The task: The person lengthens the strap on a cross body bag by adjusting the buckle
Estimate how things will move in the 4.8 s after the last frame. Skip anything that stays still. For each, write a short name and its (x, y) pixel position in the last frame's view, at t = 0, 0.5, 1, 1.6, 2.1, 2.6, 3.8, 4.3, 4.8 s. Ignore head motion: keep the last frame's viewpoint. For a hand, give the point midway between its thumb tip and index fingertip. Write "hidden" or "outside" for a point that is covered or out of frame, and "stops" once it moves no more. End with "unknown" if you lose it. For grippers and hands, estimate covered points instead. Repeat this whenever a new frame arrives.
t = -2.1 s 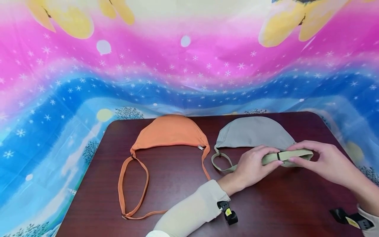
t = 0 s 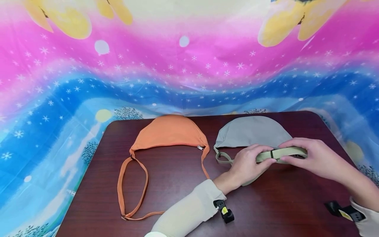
left hand: (277, 156) (277, 155) (274, 155) (270, 155) (271, 155) (271, 156) (270, 155) (270, 155) (266, 152)
right hand: (283, 155) (286, 155) (294, 153) (297, 153) (295, 143) (278, 156) (285, 156) (288, 156) (298, 155)

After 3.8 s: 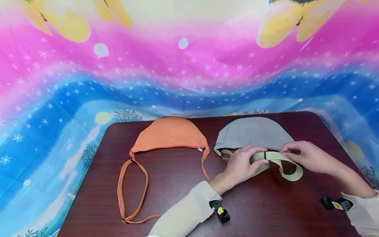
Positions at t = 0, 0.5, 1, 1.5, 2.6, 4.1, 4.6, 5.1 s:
left hand: (270, 156) (270, 156) (266, 153) (268, 154) (259, 148) (253, 147) stops
right hand: (285, 157) (289, 157) (298, 156) (304, 159) (319, 159) (326, 163) (316, 157) (295, 149)

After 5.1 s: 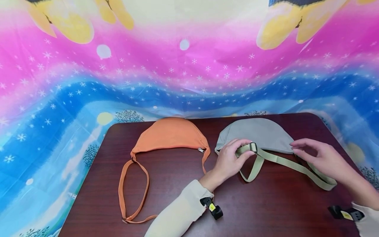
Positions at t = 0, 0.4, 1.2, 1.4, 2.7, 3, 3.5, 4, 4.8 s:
right hand: (295, 150) (275, 149) (260, 149) (260, 150) (261, 147) (262, 148) (259, 150) (261, 149) (256, 150)

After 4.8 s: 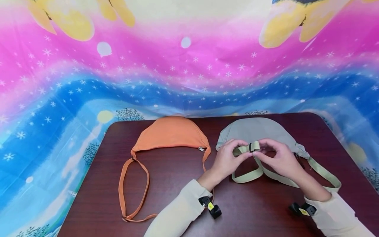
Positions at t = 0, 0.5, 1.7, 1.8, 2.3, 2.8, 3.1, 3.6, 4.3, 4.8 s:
left hand: (253, 150) (247, 152) (247, 148) (248, 148) (246, 145) (247, 145) (248, 147) (243, 149) (246, 148) (246, 151)

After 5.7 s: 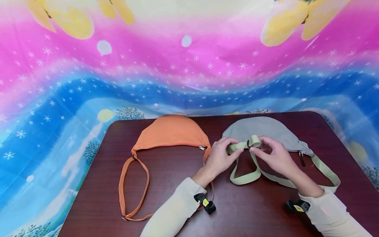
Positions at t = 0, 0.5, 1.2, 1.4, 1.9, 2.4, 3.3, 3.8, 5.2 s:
right hand: (254, 146) (254, 149) (250, 148) (249, 148) (250, 147) (248, 150) (247, 151) (249, 151) (263, 162)

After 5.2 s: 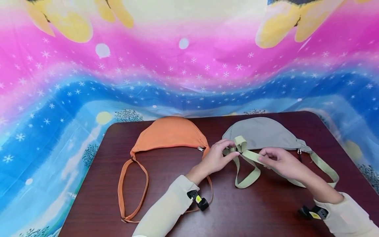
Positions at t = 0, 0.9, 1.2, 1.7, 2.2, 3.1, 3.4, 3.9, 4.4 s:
left hand: (240, 150) (238, 149) (238, 150) (238, 156) (237, 162) (227, 152) (228, 153) (227, 152) (225, 149)
right hand: (261, 162) (285, 165) (287, 166) (284, 170) (279, 176) (276, 178) (268, 183) (262, 188) (263, 189)

